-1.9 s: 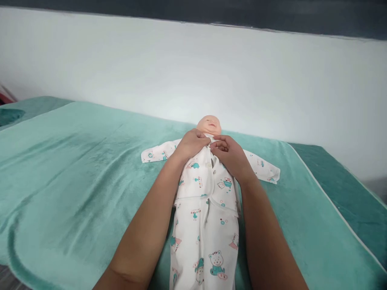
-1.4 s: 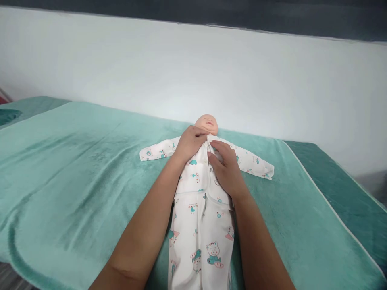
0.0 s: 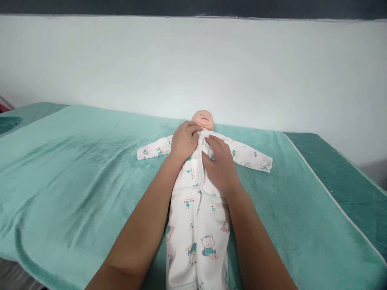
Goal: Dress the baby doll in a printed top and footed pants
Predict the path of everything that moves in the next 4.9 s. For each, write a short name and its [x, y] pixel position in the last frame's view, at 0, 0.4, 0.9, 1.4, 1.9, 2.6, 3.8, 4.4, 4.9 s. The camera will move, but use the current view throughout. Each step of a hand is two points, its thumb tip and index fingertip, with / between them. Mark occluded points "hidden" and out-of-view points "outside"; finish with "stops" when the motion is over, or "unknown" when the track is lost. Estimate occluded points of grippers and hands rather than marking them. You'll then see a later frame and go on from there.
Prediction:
left hand: [194, 132]/[203, 131] [194, 132]/[202, 126] [203, 146]/[201, 146] [204, 138]/[201, 140] [203, 142]/[199, 143] [203, 147]/[201, 138] [204, 148]/[202, 146] [202, 146]/[201, 143] [201, 147]/[202, 146]
right hand: [204, 152]/[202, 139] [210, 152]/[207, 150] [208, 144]/[210, 144] [206, 144]/[206, 143] [204, 146]/[205, 143] [201, 153]/[201, 147] [200, 153]/[204, 145] [204, 148]/[204, 145] [205, 149]/[206, 147]

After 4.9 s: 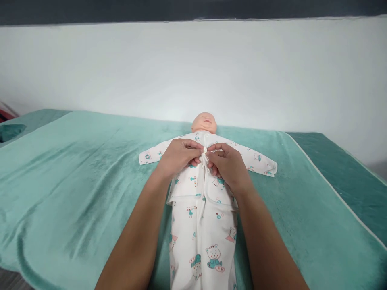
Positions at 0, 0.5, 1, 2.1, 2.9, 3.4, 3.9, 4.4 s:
left hand: [204, 151]/[205, 150] [201, 152]/[200, 156] [199, 155]/[197, 157] [208, 163]/[202, 165] [210, 170]/[203, 163] [200, 170]/[203, 162] [201, 174]/[205, 178] [154, 191]/[156, 188]
right hand: [208, 153]/[209, 151] [209, 152]/[209, 151] [214, 150]/[214, 152] [207, 157]/[214, 175] [206, 154]/[210, 170] [206, 153]/[212, 165] [220, 147]/[222, 158] [229, 154]/[226, 154]

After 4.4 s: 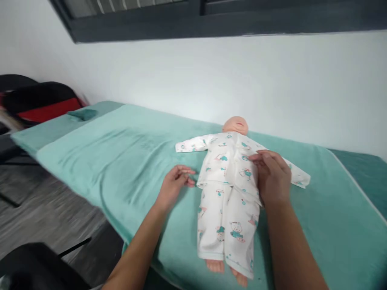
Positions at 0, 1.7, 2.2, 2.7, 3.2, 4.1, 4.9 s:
bundle of cream baby clothes: hidden hidden [186, 230] [277, 228] [339, 228] stops
right hand: [263, 153]/[259, 154] outside/[145, 281] [163, 272]/[196, 202] unknown

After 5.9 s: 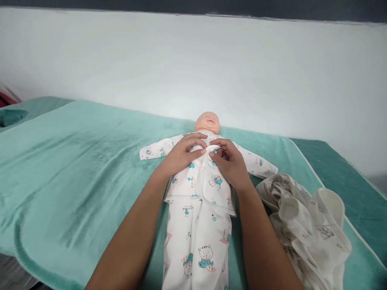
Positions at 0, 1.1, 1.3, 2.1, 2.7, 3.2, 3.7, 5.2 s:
left hand: [206, 150]/[207, 150] [206, 150]/[207, 150] [206, 149]/[207, 149] [207, 146]/[208, 149] [205, 168]/[205, 168] [204, 170]/[203, 170] [203, 169]/[203, 169] [207, 150]/[205, 151]
right hand: [211, 152]/[211, 144] [210, 150]/[212, 143] [210, 151]/[212, 142] [214, 150]/[213, 143] [212, 149]/[211, 146] [207, 157]/[203, 156] [205, 166]/[202, 156] [217, 145]/[223, 138]

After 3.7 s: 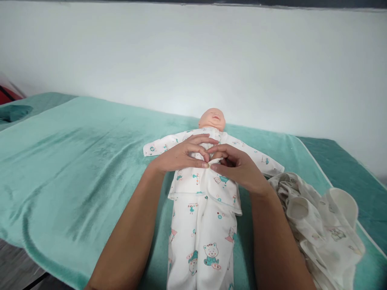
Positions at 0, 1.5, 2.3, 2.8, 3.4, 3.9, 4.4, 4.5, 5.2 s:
left hand: [210, 166]/[209, 166] [213, 148]/[211, 148] [170, 128]/[170, 130] [189, 134]/[191, 127] [172, 137]/[181, 131] [178, 147]/[182, 133] [175, 147]/[179, 134] stops
right hand: [211, 164]/[208, 153] [223, 142]/[229, 135] [256, 156]/[259, 149] [240, 154]/[243, 145] [245, 155]/[237, 142] [236, 154]/[240, 142] [260, 158]/[265, 152] [265, 163]/[270, 158] [252, 186]/[254, 172]

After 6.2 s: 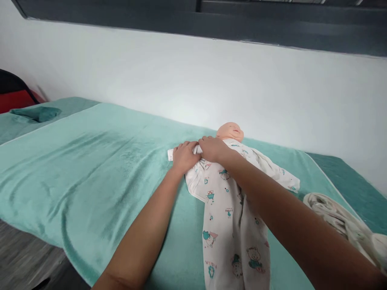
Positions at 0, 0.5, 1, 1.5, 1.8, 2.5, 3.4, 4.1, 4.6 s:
baby doll: [232, 187] [236, 187] [247, 193] [246, 194] [246, 194] [238, 191] [236, 187] [230, 188] [224, 184]
white printed baby top: [198, 179] [198, 177] [204, 177] [203, 178] [203, 179] [198, 179] [199, 177] [266, 187] [264, 185]
left hand: [197, 153]/[199, 143] [191, 148]/[193, 142] [187, 153]/[191, 145] [188, 155]/[191, 147] [186, 159]/[194, 149] [191, 148]/[193, 145] [190, 155]/[190, 141] [260, 169]/[260, 170] [255, 170]/[256, 160]
right hand: [201, 152]/[201, 148] [203, 150]/[202, 145] [220, 146]/[220, 144] [218, 148]/[218, 145] [217, 148]/[215, 145] [204, 151]/[204, 147] [261, 168]/[257, 156] [265, 162]/[262, 160] [271, 163]/[266, 161]

